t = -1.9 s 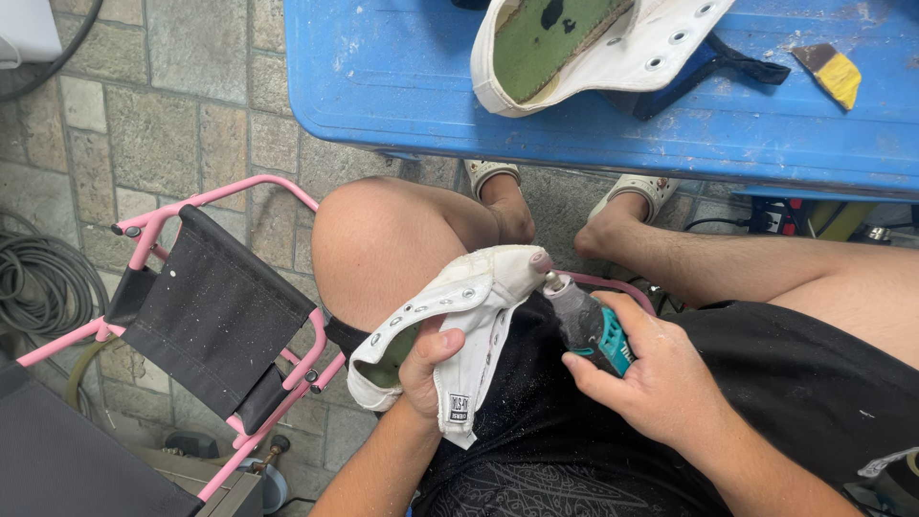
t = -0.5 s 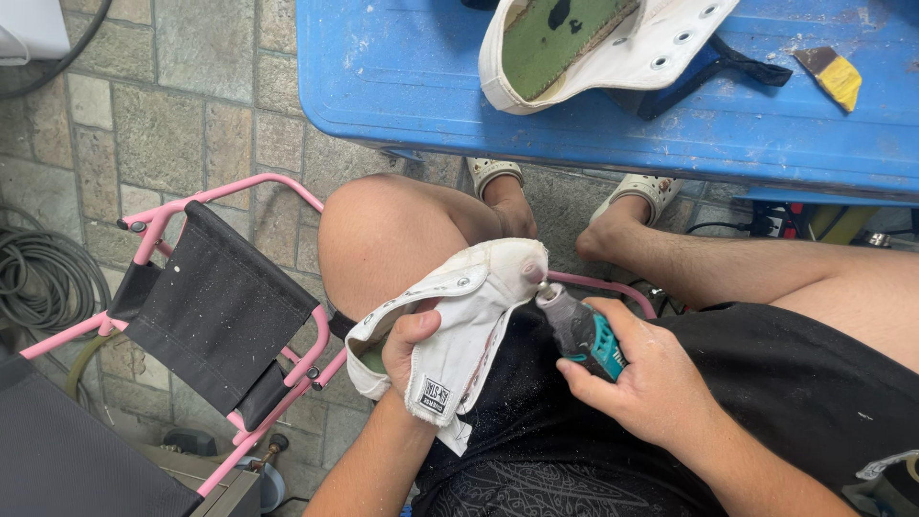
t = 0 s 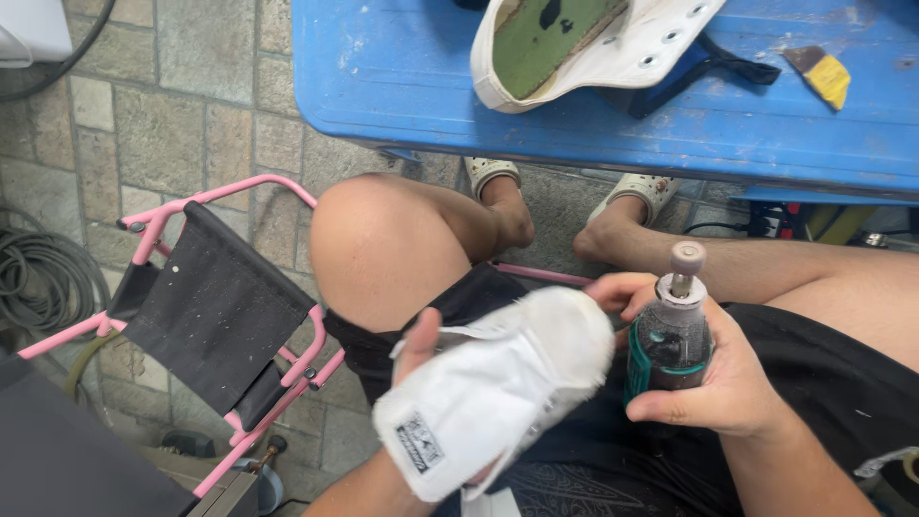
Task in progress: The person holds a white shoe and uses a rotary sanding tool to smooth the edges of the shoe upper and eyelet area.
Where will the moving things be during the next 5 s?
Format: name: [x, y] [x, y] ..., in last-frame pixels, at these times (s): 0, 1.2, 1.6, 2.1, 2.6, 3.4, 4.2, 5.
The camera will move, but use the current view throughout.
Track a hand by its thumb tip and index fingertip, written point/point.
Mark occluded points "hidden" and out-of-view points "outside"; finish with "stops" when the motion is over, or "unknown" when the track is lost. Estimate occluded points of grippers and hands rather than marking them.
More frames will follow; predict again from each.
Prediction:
white canvas shoe: [498, 381] [547, 350] [543, 322] [563, 297] stops
teal and black rotary tool: [669, 342] [645, 309] [694, 310] [701, 370] [686, 371] [681, 370] [680, 368] [679, 360]
left hand: [426, 310]/[533, 327] [563, 441]/[581, 352] [560, 335]/[563, 305] [577, 299]/[590, 281] [589, 294]/[593, 287] [585, 309]/[596, 296] [584, 310]/[593, 298] [581, 302]/[587, 300]
right hand: [637, 413]/[633, 323] [607, 343]/[606, 269] [656, 357]/[667, 296] [656, 402]/[692, 330] [645, 399]/[676, 337] [645, 399]/[670, 328] [640, 394]/[675, 330] [636, 386]/[678, 325]

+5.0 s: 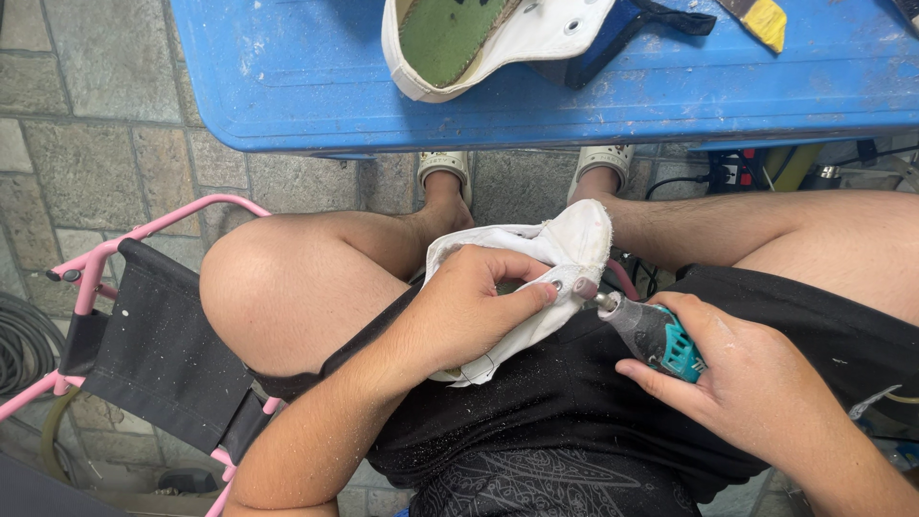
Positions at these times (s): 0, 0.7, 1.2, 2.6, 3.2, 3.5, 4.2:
white canvas shoe: [531, 293] [532, 294] [529, 292] [527, 290] [522, 288] [522, 286] [533, 271]
teal and black rotary tool: [656, 337] [657, 332] [644, 345] [629, 360] [616, 364] [613, 360] [630, 345]
left hand: [552, 292]/[559, 288] [555, 294]/[562, 287] [550, 291]/[561, 283] [544, 289]/[556, 281] [543, 284]/[555, 278] [544, 285]/[557, 273] [521, 324]/[550, 248]
right hand: [617, 368]/[653, 302] [619, 364]/[656, 299] [609, 376]/[641, 304] [595, 390]/[618, 320] [581, 395]/[607, 322] [584, 390]/[612, 317] [595, 377]/[622, 306]

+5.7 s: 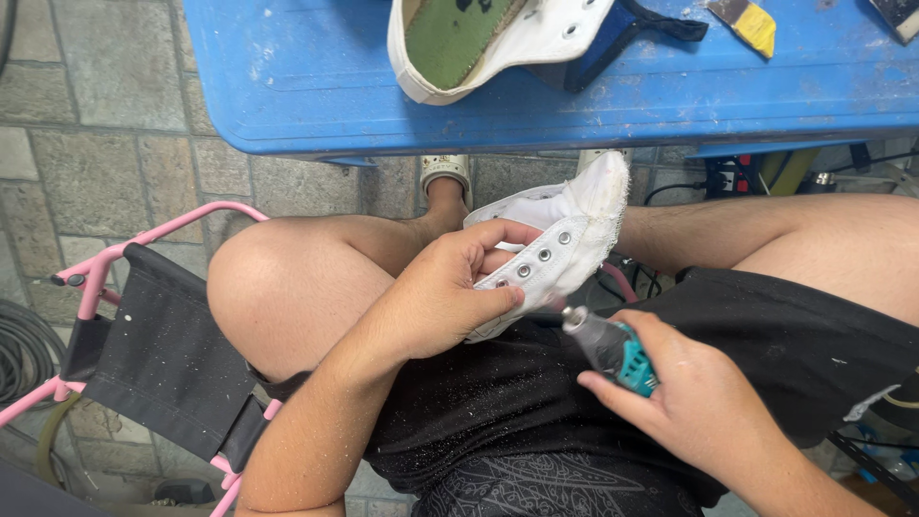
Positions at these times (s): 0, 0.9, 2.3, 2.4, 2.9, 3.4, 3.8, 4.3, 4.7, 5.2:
white canvas shoe: [550, 247] [521, 270] [521, 281] [520, 281] [517, 269] [502, 259] [495, 261] [484, 256] [499, 279] [496, 295]
teal and black rotary tool: [615, 352] [667, 335] [602, 349] [593, 362] [587, 369] [577, 382] [576, 372] [600, 366] [640, 351] [594, 381]
left hand: [526, 293]/[550, 243] [513, 324]/[512, 250] [486, 325]/[523, 272] [487, 326]/[525, 270] [487, 322]/[525, 264] [485, 308]/[509, 242] [482, 307]/[504, 246] [496, 315]/[495, 250] [496, 362]/[502, 322] [505, 312]/[508, 315]
right hand: [580, 377]/[610, 312] [622, 367]/[658, 303] [575, 383]/[593, 322] [569, 399]/[582, 331] [568, 407]/[576, 335] [563, 421]/[559, 357] [562, 409]/[570, 337] [584, 408]/[590, 337] [620, 390]/[616, 328] [577, 420]/[575, 355]

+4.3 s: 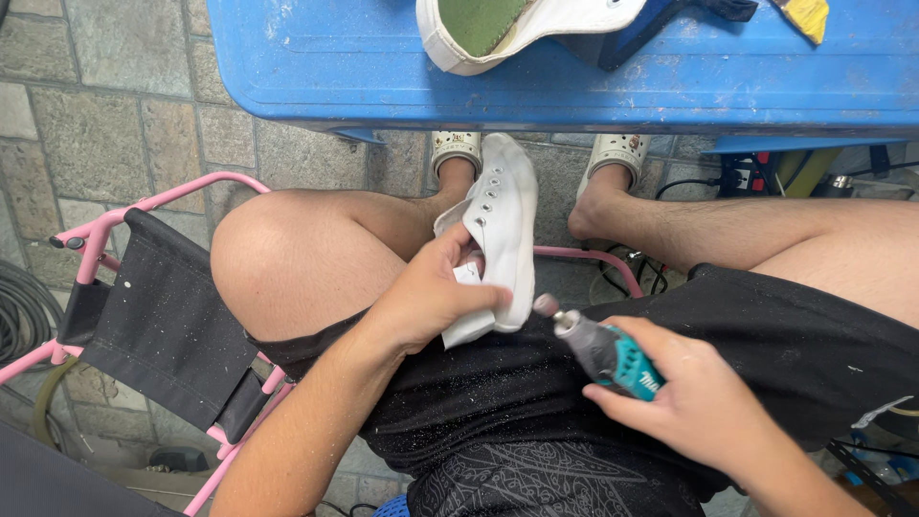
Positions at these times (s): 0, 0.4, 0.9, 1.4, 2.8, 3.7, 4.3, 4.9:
white canvas shoe: [498, 237] [511, 262] [507, 278] [506, 276] [509, 263] stops
teal and black rotary tool: [612, 356] [654, 343] [603, 371] [598, 375] [590, 374] [594, 364] stops
left hand: [507, 298]/[509, 232] [503, 347]/[511, 307] [516, 295]/[518, 299] [518, 295]/[515, 300] [513, 294]/[512, 300] stops
right hand: [593, 397]/[602, 326] [630, 381]/[630, 319] [584, 409]/[584, 343] [579, 414]/[577, 347] [573, 411]/[573, 341] [572, 395]/[581, 328] stops

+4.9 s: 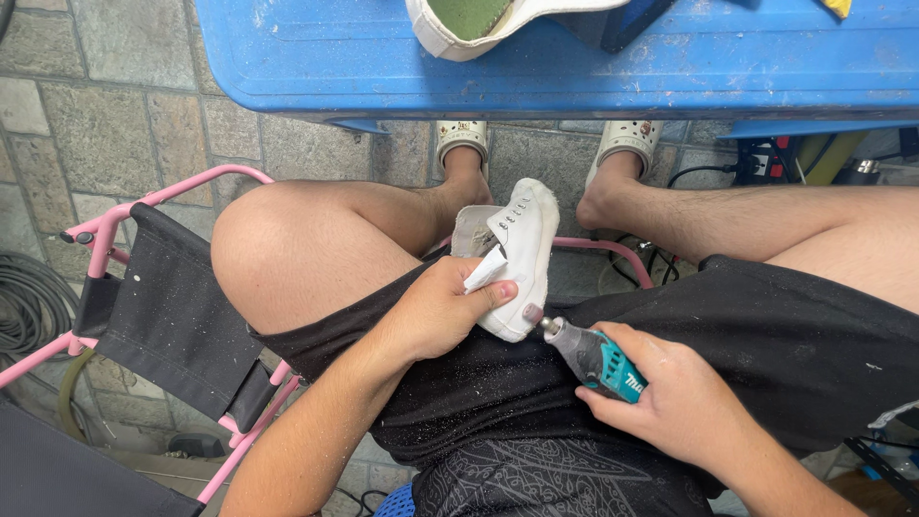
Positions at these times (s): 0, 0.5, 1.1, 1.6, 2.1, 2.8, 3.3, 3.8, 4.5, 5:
white canvas shoe: [514, 260] [539, 286] [611, 301] [641, 299] [630, 283] [656, 315] [650, 312] [522, 278] [525, 274] [523, 271]
teal and black rotary tool: [599, 362] [730, 333] [738, 315] [731, 316] [729, 315] [722, 315] [726, 315] [632, 373] [614, 365] [602, 383]
left hand: [514, 288]/[511, 297] [526, 353]/[536, 322] [599, 388]/[581, 409] [624, 400]/[623, 406] [644, 442]/[651, 366] [634, 412]/[643, 394] [632, 399]/[641, 373] [526, 287]/[522, 289] [532, 295]/[530, 288] [532, 294]/[531, 293]
right hand: [577, 397]/[588, 325] [713, 333]/[690, 286] [740, 306]/[713, 264] [729, 306]/[706, 264] [721, 309]/[701, 267] [716, 309]/[698, 264] [715, 308]/[695, 272] [628, 416]/[598, 364] [603, 405]/[574, 352] [596, 429]/[571, 379]

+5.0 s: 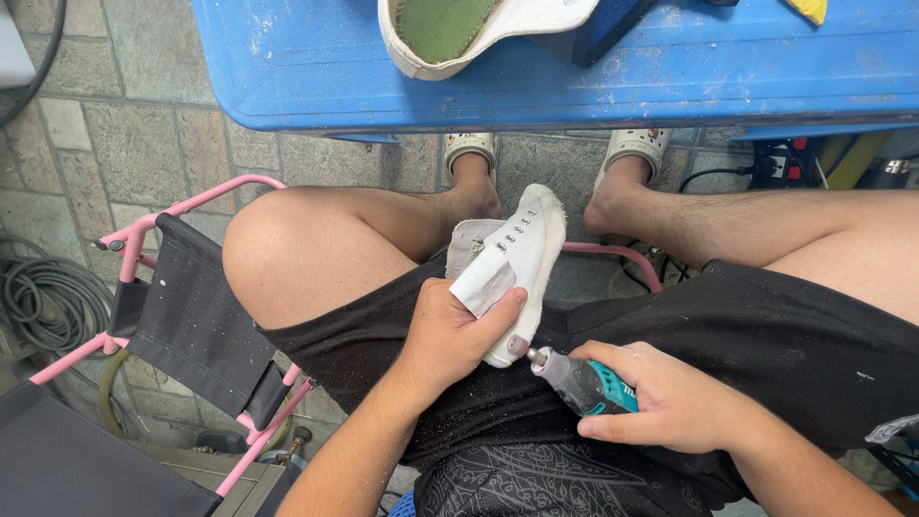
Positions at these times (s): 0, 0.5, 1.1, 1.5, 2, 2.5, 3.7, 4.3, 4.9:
white canvas shoe: [513, 274] [512, 271] [511, 270] [511, 268] [507, 267] [513, 271] [529, 283] [539, 335] [537, 321]
teal and black rotary tool: [593, 386] [603, 365] [590, 379] [606, 361] [589, 379] [604, 359] [628, 347] [650, 347] [647, 376]
left hand: [520, 297]/[522, 296] [520, 295]/[525, 291] [519, 293]/[523, 294] [520, 291]/[523, 288] [518, 283]/[522, 284] [515, 283]/[522, 282] [512, 304]/[512, 313] [545, 340]/[557, 330] [529, 336]/[546, 317]
right hand: [583, 432]/[564, 382] [590, 405]/[572, 351] [576, 421]/[556, 364] [591, 400]/[579, 345] [573, 420]/[555, 363] [589, 399]/[575, 339] [608, 378]/[593, 334] [629, 357]/[613, 279] [637, 417]/[627, 359]

